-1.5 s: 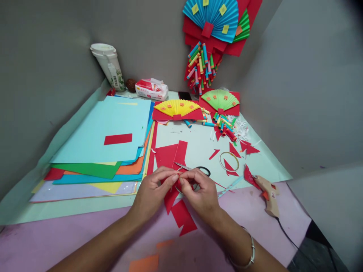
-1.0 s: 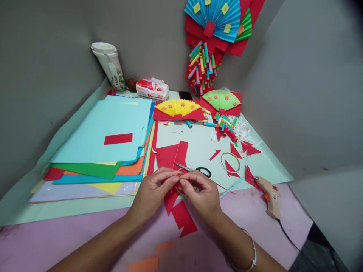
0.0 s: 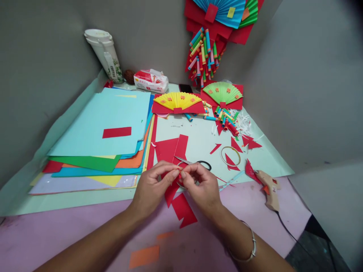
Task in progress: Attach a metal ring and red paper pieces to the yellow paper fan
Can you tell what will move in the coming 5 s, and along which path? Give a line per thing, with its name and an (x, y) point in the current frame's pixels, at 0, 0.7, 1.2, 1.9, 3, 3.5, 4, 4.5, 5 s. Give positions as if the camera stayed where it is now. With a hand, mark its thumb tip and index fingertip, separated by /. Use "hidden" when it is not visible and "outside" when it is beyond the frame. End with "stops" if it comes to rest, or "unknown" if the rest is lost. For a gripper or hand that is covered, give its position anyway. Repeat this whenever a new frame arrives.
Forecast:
small red paper tassel with orange strip: (180, 171) (178, 170) (168, 159) (161, 156) (155, 152) (159, 154) (158, 155) (159, 154) (161, 162)
black-handled scissors: (196, 165) (196, 165) (195, 166) (193, 167) (178, 175) (179, 175) (177, 174) (178, 175) (195, 159)
left hand: (179, 171)/(181, 172) (178, 169)/(181, 169) (168, 158)/(170, 159) (160, 155)/(158, 157) (155, 151)/(153, 153) (159, 154)/(158, 157) (159, 154)/(159, 156) (158, 154)/(159, 154) (161, 157)/(163, 159)
right hand: (184, 174)/(183, 176) (181, 171)/(183, 174) (196, 169)/(194, 163) (206, 173)/(195, 163) (186, 188)/(177, 172) (185, 186)/(176, 172) (185, 185)/(176, 172) (185, 183)/(177, 170) (202, 165)/(198, 158)

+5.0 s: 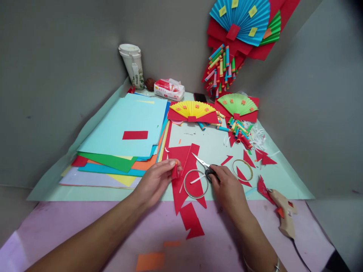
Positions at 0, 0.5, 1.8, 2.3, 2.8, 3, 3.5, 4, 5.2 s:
small red paper tassel with orange strip: (176, 168) (189, 181) (202, 175) (198, 178) (199, 180) (199, 176) (196, 178) (198, 181) hidden
left hand: (176, 163)/(178, 165) (190, 176)/(190, 186) (194, 187)/(195, 178) (195, 188)/(201, 181) (193, 187)/(199, 184) (191, 181)/(193, 178) (188, 183)/(193, 185) (191, 178)/(189, 184) (240, 263)/(245, 256)
right hand: (214, 175)/(209, 167) (200, 183)/(196, 174) (209, 175)/(206, 173) (204, 178)/(202, 177) (208, 177)/(205, 176) (207, 178)/(204, 178) (203, 180)/(200, 179) (211, 189)/(208, 187) unknown

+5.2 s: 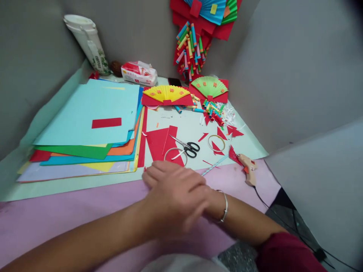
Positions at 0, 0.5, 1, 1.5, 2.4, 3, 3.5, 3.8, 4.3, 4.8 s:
small red paper tassel with orange strip: hidden hidden (128, 177) (142, 164) (160, 161) (170, 159) stops

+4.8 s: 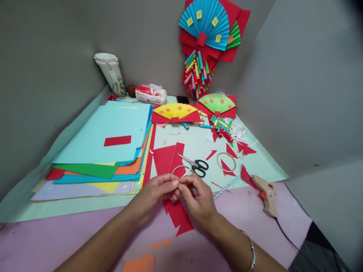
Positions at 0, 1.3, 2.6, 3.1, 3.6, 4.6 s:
small red paper tassel with orange strip: (179, 182) (164, 186) (165, 186) (166, 185) hidden hidden
yellow paper fan on red backing: (175, 113) hidden (175, 128) (176, 131) stops
ball of red yarn: hidden hidden (176, 111) (177, 112) (175, 100) hidden
left hand: (180, 180)/(181, 187) (169, 174)/(169, 179) (169, 174)/(169, 178) (169, 174)/(169, 178) (170, 175)/(169, 178) (147, 172)/(150, 177)

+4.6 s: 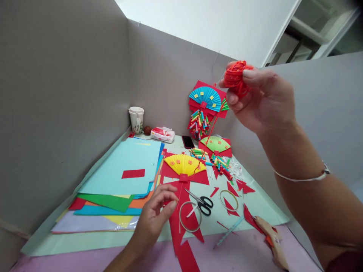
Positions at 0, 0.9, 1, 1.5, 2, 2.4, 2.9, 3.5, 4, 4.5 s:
small red paper tassel with orange strip: hidden (177, 204) (177, 205) (182, 212) (186, 214) (185, 212) (187, 215) (189, 217) stops
ball of red yarn: (238, 79) (219, 165) (217, 165) (213, 168) stops
left hand: (176, 201)/(176, 206) (176, 201)/(176, 206) (176, 202)/(176, 207) (184, 208)/(182, 214) (186, 210)/(186, 214) (185, 207)/(184, 212) (188, 211)/(187, 216) (189, 213)/(189, 216) stops
right hand: (240, 78)/(233, 75) (216, 161)/(217, 161) (213, 163)/(215, 161) (197, 194)/(192, 181) (200, 207)/(196, 206) (204, 203)/(200, 202) (203, 207)/(199, 191) (196, 217)/(190, 217) (192, 220)/(188, 216) (192, 222)/(185, 210)

